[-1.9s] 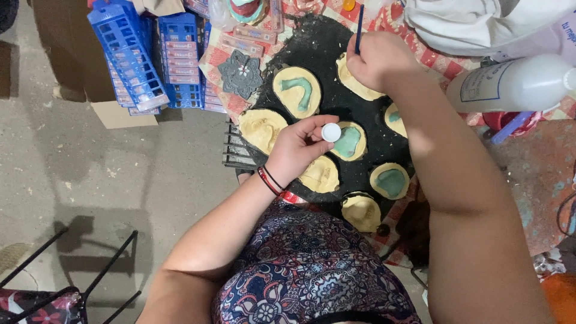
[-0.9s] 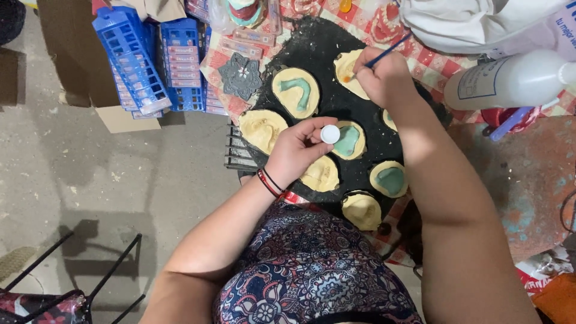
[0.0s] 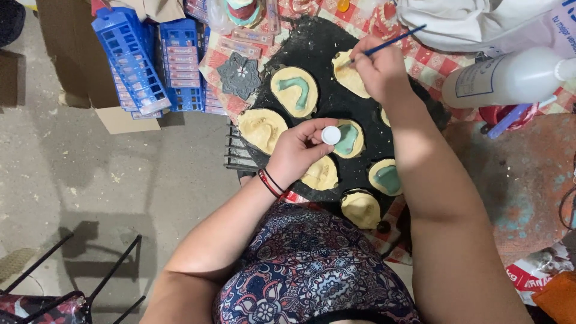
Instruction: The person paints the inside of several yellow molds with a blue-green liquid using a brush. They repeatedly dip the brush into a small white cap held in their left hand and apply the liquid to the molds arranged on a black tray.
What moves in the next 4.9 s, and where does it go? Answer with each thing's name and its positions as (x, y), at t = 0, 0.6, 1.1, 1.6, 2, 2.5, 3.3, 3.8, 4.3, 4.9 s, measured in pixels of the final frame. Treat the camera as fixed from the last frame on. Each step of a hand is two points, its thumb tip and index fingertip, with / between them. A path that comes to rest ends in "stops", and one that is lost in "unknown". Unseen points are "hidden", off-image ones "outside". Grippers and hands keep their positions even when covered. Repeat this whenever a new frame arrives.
small white bottle cap: (331, 135) (331, 132) (333, 117) (339, 119) (332, 121) (333, 123) (333, 126) (335, 126) (334, 126) (339, 122)
blue-handled paintbrush: (381, 47) (392, 90) (396, 102) (386, 155) (413, 70) (390, 54) (401, 71) (395, 54) (402, 69) (394, 151)
left hand: (334, 148)/(337, 124) (333, 145)/(334, 120) (334, 131)/(334, 107) (342, 132)/(343, 108) (334, 134)/(337, 111) (336, 136)/(338, 113) (335, 139)/(338, 116) (337, 140)/(340, 117) (337, 140)/(340, 116) (342, 137)/(344, 112)
right hand: (359, 56)/(352, 59) (372, 88)/(369, 88) (380, 97)/(376, 98) (363, 139)/(356, 135) (392, 65)/(386, 62) (376, 56)/(374, 59) (383, 67)/(380, 71) (378, 54)/(377, 62) (381, 67)/(379, 74) (367, 138)/(360, 131)

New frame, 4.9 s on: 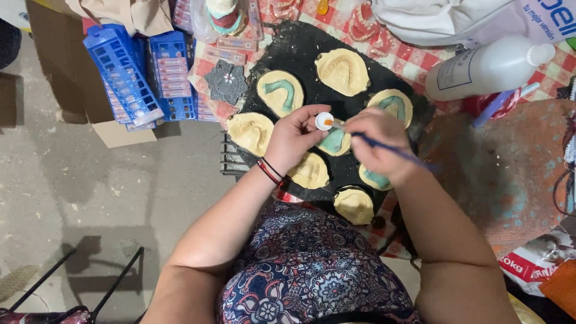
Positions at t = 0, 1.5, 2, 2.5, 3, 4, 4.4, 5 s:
small white bottle cap: (324, 121) (320, 129) (318, 129) (322, 132) (322, 135) (319, 136) stops
blue-handled paintbrush: (379, 145) (364, 48) (365, 58) (365, 83) (384, 54) (396, 38) (372, 43) (372, 35)
left hand: (328, 135)/(328, 110) (322, 142)/(324, 119) (320, 142)/(323, 118) (324, 144)/(325, 122) (325, 147)/(328, 124) (322, 149)/(324, 127) stops
right hand: (352, 134)/(345, 128) (352, 52)/(352, 52) (352, 64)/(352, 67) (343, 79)/(338, 79) (368, 60)/(368, 62) (375, 43)/(372, 45) (359, 43)/(358, 43) (353, 39)/(348, 39)

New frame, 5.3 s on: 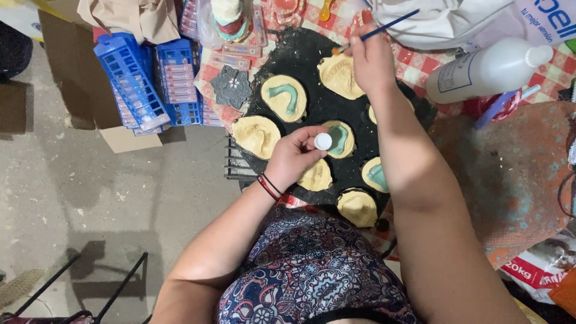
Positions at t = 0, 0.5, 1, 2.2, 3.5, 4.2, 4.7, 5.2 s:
small white bottle cap: (323, 141) (324, 142) (323, 142) (359, 179) (353, 185) stops
blue-handled paintbrush: (374, 32) (359, 49) (415, 56) (410, 195) (421, 98) (438, 86) (413, 74) (434, 81)
left hand: (327, 153)/(329, 133) (327, 155)/(329, 134) (326, 154)/(328, 134) (358, 191)/(367, 170) (353, 195)/(360, 178) stops
right hand: (357, 36)/(352, 38) (345, 52)/(340, 53) (396, 53)/(391, 49) (393, 187)/(384, 183) (403, 101)/(404, 106) (413, 86)/(411, 90) (392, 76)/(398, 92) (410, 81)/(409, 89)

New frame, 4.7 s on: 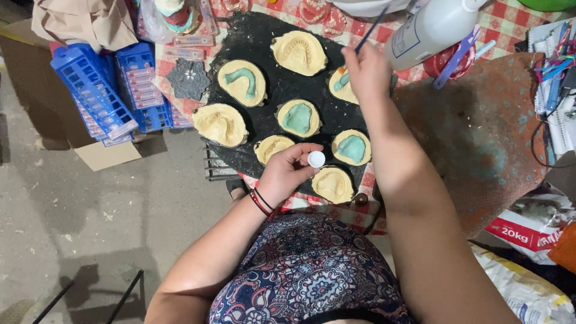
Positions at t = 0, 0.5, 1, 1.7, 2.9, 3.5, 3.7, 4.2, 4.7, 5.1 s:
small white bottle cap: (316, 159) (318, 158) (316, 157) (328, 132) (329, 142) (325, 149) stops
blue-handled paintbrush: (364, 41) (386, 46) (395, 51) (408, 85) (385, 77) (374, 68) (380, 64) (399, 54) (387, 51) (395, 57)
left hand: (318, 170)/(322, 149) (319, 169)/(323, 150) (318, 168)/(321, 148) (331, 146)/(331, 122) (329, 155)/(331, 132) (325, 161)/(329, 139) stops
right hand: (344, 47)/(353, 62) (363, 50)/(365, 58) (373, 55)/(381, 74) (387, 82)/(381, 95) (365, 85)/(370, 87) (357, 79)/(361, 81) (360, 72)/(361, 80) (374, 61)/(376, 81) (367, 56)/(381, 74) (376, 70)/(376, 78)

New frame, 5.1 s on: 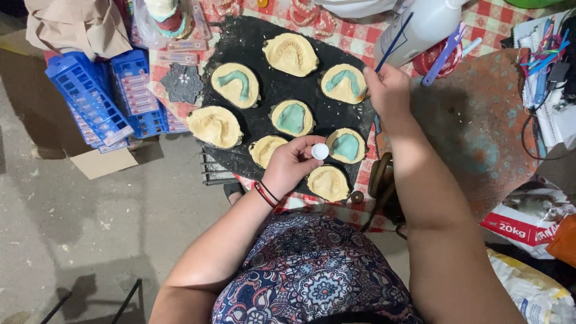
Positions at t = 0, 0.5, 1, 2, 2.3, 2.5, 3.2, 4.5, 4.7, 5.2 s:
small white bottle cap: (320, 151) (323, 153) (318, 140) (320, 148) (315, 146) (317, 147) (317, 150) stops
blue-handled paintbrush: (385, 57) (401, 70) (399, 105) (377, 59) (379, 56) (375, 51) (346, 64) (392, 88) (395, 89) (380, 78)
left hand: (321, 162)/(323, 141) (324, 165)/(326, 143) (320, 153)/(319, 129) (322, 158)/(325, 139) (318, 157)/(319, 137) (319, 158)/(321, 136) (320, 161)/(322, 140) stops
right hand: (367, 70)/(368, 78) (378, 65)/(374, 63) (373, 96)/(369, 103) (359, 62)/(361, 67) (359, 58)/(358, 62) (355, 56)/(350, 62) (336, 68)/(335, 73) (370, 86)/(368, 91) (372, 90)/(367, 97) (355, 83)/(354, 84)

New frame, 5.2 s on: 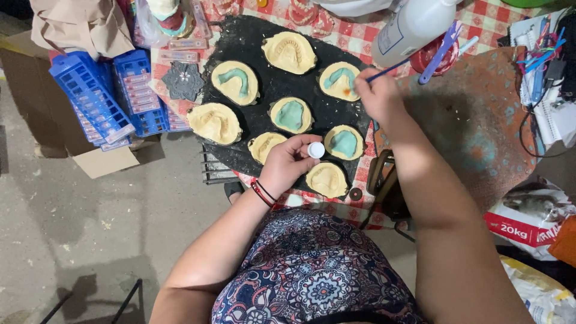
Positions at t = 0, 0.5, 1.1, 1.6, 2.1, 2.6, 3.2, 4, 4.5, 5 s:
small white bottle cap: (316, 150) (313, 151) (310, 151) (315, 150) (310, 150) (308, 155) (305, 156) (305, 140) (351, 51) (356, 49)
blue-handled paintbrush: (377, 76) (359, 66) (356, 45) (381, 54) (389, 97) (390, 84) (365, 73) (398, 125) (419, 173) (411, 155)
left hand: (318, 162)/(319, 139) (315, 162)/(317, 141) (313, 162)/(315, 141) (317, 162)/(321, 141) (313, 162)/(311, 138) (312, 167)/(310, 145) (308, 169)/(306, 147) (313, 154)/(305, 133) (353, 65)/(356, 44) (359, 60)/(364, 36)
right hand: (353, 81)/(352, 82) (340, 75)/(338, 78) (343, 48)/(338, 61) (357, 54)/(358, 54) (369, 92)/(365, 98) (366, 84)/(364, 87) (343, 77)/(343, 78) (376, 113)/(376, 105) (405, 157)/(399, 150) (413, 161)/(424, 130)

